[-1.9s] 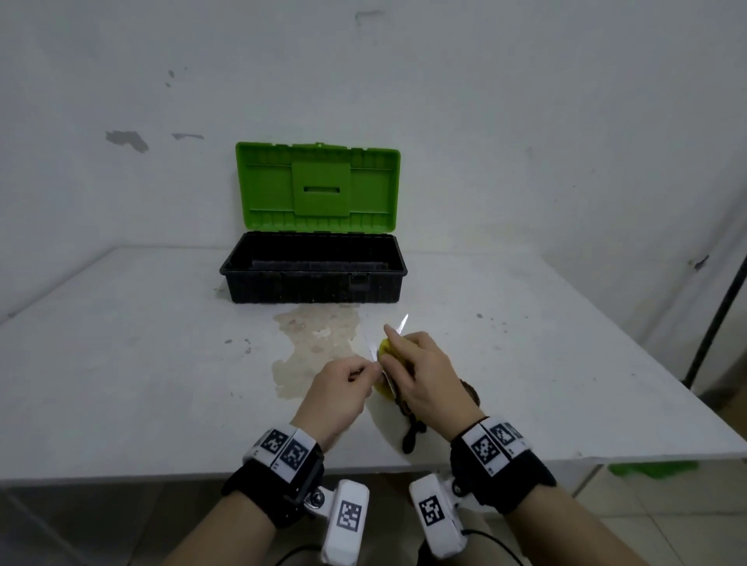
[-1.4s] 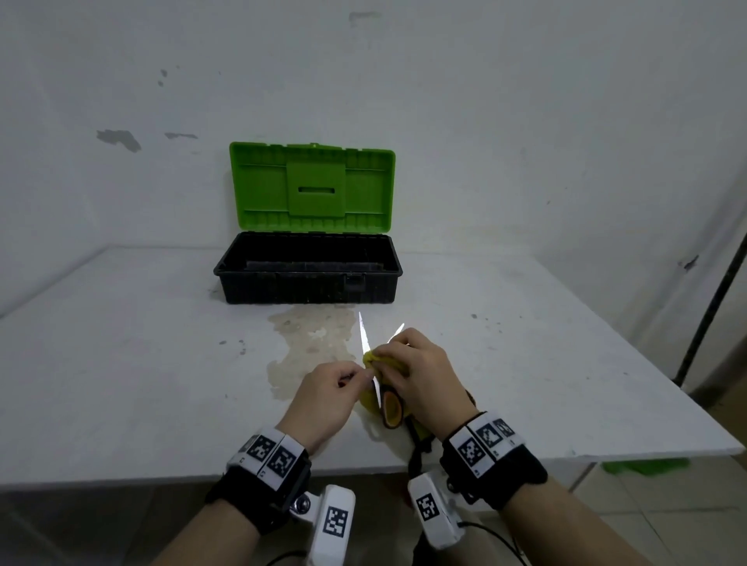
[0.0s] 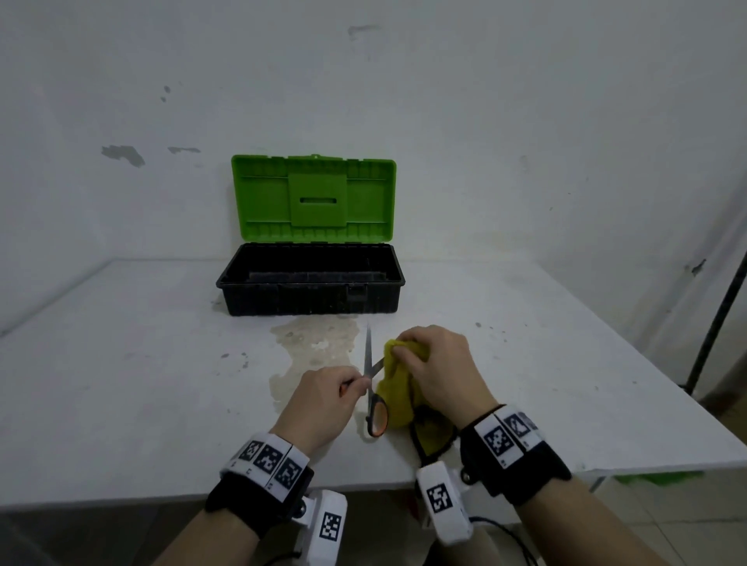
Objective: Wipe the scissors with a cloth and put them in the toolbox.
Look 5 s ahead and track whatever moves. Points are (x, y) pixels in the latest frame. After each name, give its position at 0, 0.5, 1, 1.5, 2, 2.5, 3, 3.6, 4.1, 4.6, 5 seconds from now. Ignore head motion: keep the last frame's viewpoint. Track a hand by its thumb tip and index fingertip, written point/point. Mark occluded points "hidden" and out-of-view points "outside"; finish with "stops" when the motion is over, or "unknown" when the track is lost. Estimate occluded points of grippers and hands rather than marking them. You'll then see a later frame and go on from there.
orange and black handled scissors: (370, 376) (368, 379) (368, 379) (365, 378) (376, 379) (362, 377) (357, 373) (360, 370) (355, 363) stops
yellow cloth: (406, 391) (403, 393) (405, 390) (404, 394) (400, 401) (389, 402) (390, 398) (384, 408) (386, 406) (382, 400) (393, 381)
left hand: (367, 374)/(366, 392) (364, 372)/(366, 394) (366, 374)/(368, 395) (362, 376)/(364, 395) (364, 385)/(367, 380) (354, 357)/(363, 361) (358, 375)/(359, 370) (358, 372)/(364, 367) (354, 366)/(361, 364) stops
right hand: (398, 343)/(397, 342) (391, 352)/(390, 347) (394, 339)/(393, 338) (398, 344)/(398, 342) (390, 352)/(389, 350) (381, 355)/(383, 355) (386, 355)/(390, 348) (377, 359)/(373, 365) (366, 366)/(358, 352) (368, 349)/(362, 345) (390, 323)/(383, 318)

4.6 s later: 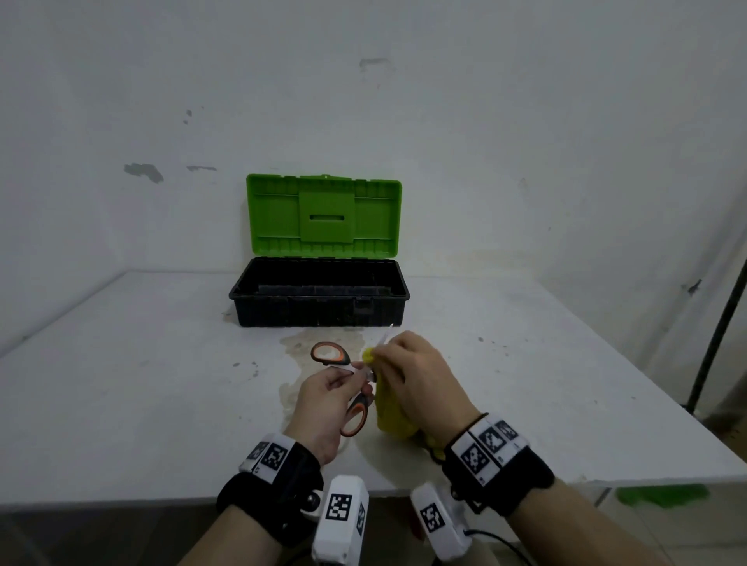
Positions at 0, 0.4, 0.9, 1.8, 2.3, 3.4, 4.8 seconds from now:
yellow cloth: (390, 407) (400, 390) (398, 393) (402, 392) (401, 393) (385, 432) (388, 434)
right hand: (377, 359)/(371, 355) (397, 334)/(390, 329) (394, 341)/(386, 337) (397, 333)/(392, 329) (395, 336)/(391, 332) (366, 392)/(358, 382) (372, 382)/(369, 382)

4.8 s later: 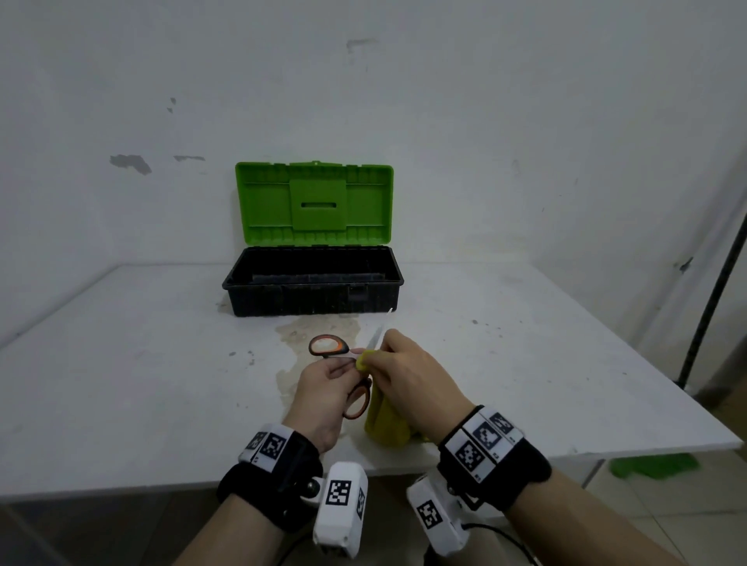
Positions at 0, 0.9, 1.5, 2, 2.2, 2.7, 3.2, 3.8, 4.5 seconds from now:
yellow cloth: (384, 414) (412, 398) (396, 406) (407, 385) (387, 409) (394, 401) (404, 390) (407, 388) (397, 405)
left hand: (361, 367)/(366, 355) (361, 370)/(349, 362) (353, 353)/(356, 354) (352, 354)/(357, 353) (363, 356)/(368, 357) (361, 357)/(365, 358) (361, 358)/(366, 357) (361, 361)/(365, 361) (366, 364)/(363, 345)
right hand: (367, 364)/(364, 365) (408, 346)/(402, 340) (382, 364)/(375, 352) (403, 326)/(400, 322) (373, 355)/(369, 350) (383, 348)/(380, 346) (398, 327)/(398, 333) (402, 335)/(398, 329) (389, 355)/(383, 352)

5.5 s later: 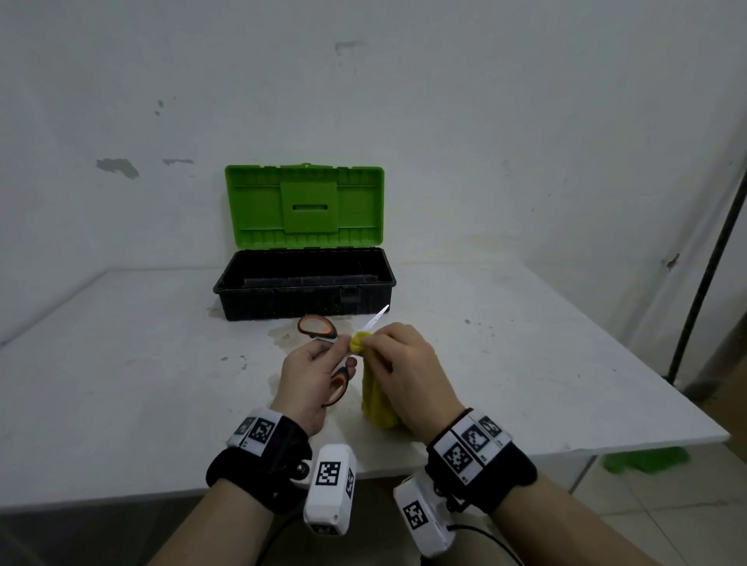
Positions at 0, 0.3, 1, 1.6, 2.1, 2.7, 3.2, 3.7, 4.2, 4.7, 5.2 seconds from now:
orange and black handled scissors: (348, 348) (350, 351) (352, 354) (348, 354) (347, 358) (350, 360) (353, 366) (352, 363) (341, 346) (352, 331) (369, 313)
yellow cloth: (376, 391) (379, 387) (399, 382) (379, 399) (389, 389) (375, 424) (379, 417) (385, 420) (412, 399) (411, 393) (404, 403)
left hand: (346, 336)/(353, 343) (348, 340)/(352, 346) (350, 342)/(355, 350) (349, 343)/(358, 349) (342, 347)/(351, 349) (344, 354)/(356, 350) (359, 371)/(369, 367) (358, 374)/(364, 364) (335, 355)/(337, 341) (348, 341)/(350, 332) (365, 320)/(370, 313)
right hand: (366, 353)/(363, 347) (374, 337)/(367, 334) (401, 322)/(394, 317) (369, 349)/(362, 348) (383, 333)/(375, 332) (352, 375)/(346, 371) (369, 362)/(366, 366) (367, 362)/(362, 367) (421, 343)/(411, 347) (413, 344)/(412, 325) (375, 338)/(373, 357)

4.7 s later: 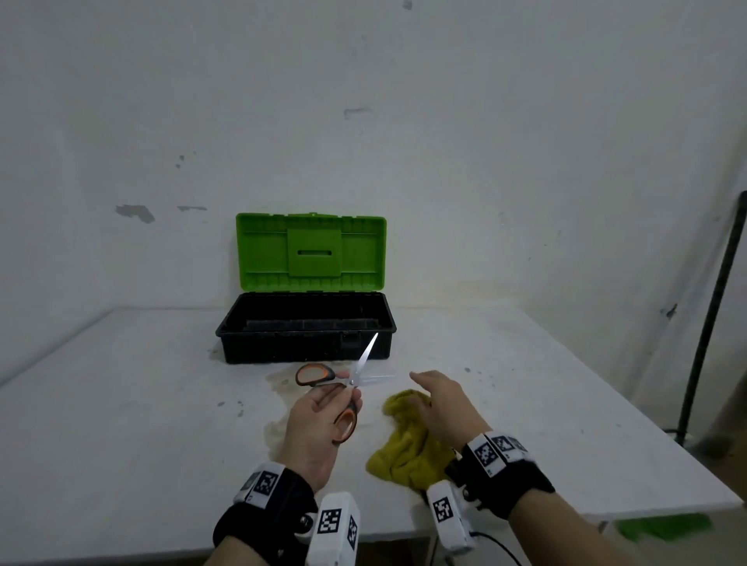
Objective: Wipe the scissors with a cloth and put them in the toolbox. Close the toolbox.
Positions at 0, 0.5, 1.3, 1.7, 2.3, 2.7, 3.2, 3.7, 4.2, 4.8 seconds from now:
orange and black handled scissors: (351, 380) (368, 363) (366, 334) (335, 308) (291, 297) hidden hidden hidden hidden hidden
left hand: (346, 391)/(349, 381) (364, 370)/(370, 362) (354, 370)/(355, 366) (323, 342)/(321, 337) (227, 312)/(224, 308) (223, 330)/(226, 323) (224, 331)/(226, 324) (227, 287)/(223, 284) (247, 241)/(226, 236) (227, 224)/(233, 235)
right hand: (412, 394)/(411, 374) (374, 389)/(372, 408) (377, 349)/(371, 364) (326, 335)/(339, 347) (285, 301)/(303, 312) (253, 321)/(273, 322) (246, 329)/(259, 331) (333, 276)/(341, 284) (362, 255)/(384, 250) (388, 262)/(385, 257)

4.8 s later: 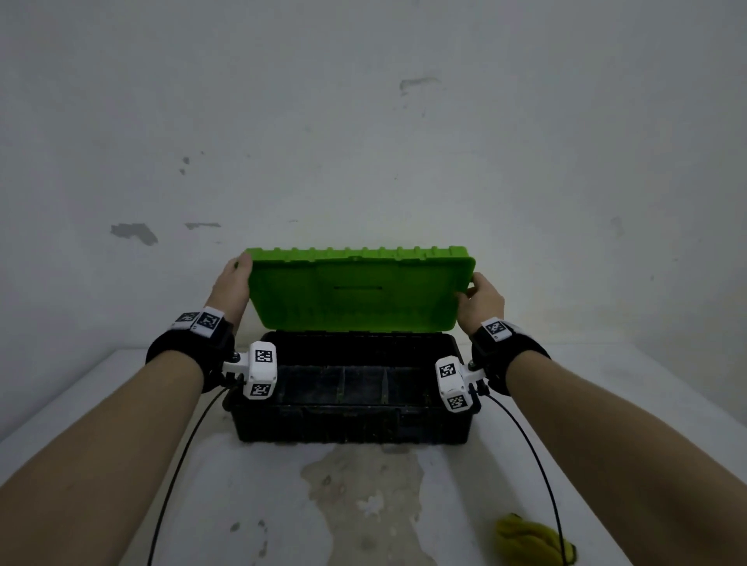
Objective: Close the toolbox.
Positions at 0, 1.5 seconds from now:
green toolbox lid: (360, 289) (364, 358)
left hand: (243, 249)/(253, 261) (256, 393)/(252, 371)
right hand: (464, 295)/(459, 287) (463, 383)/(470, 349)

